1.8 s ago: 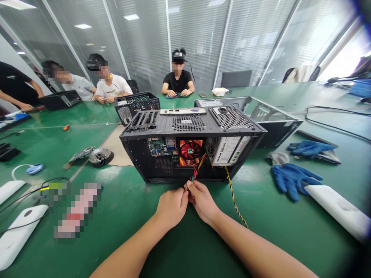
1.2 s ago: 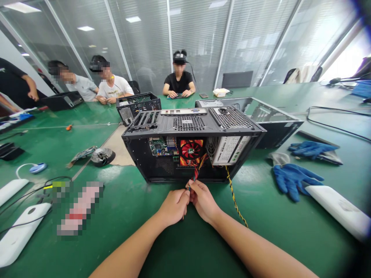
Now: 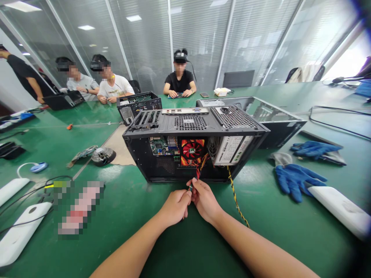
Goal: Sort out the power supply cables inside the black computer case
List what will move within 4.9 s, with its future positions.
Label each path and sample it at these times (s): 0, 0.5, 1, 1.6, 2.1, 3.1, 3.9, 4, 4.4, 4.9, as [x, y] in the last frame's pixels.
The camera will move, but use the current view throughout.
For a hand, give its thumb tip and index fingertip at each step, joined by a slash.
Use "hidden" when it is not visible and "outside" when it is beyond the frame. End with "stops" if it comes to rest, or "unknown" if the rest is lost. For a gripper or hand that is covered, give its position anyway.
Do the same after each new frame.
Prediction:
left hand: [190, 192]/[190, 205] [189, 194]/[185, 198] [190, 193]/[189, 203] [189, 194]/[184, 198] [188, 193]/[184, 197] [189, 194]/[184, 198] [191, 190]/[192, 203] [189, 187]/[195, 200] [195, 191]/[198, 196] [196, 192]/[194, 200]

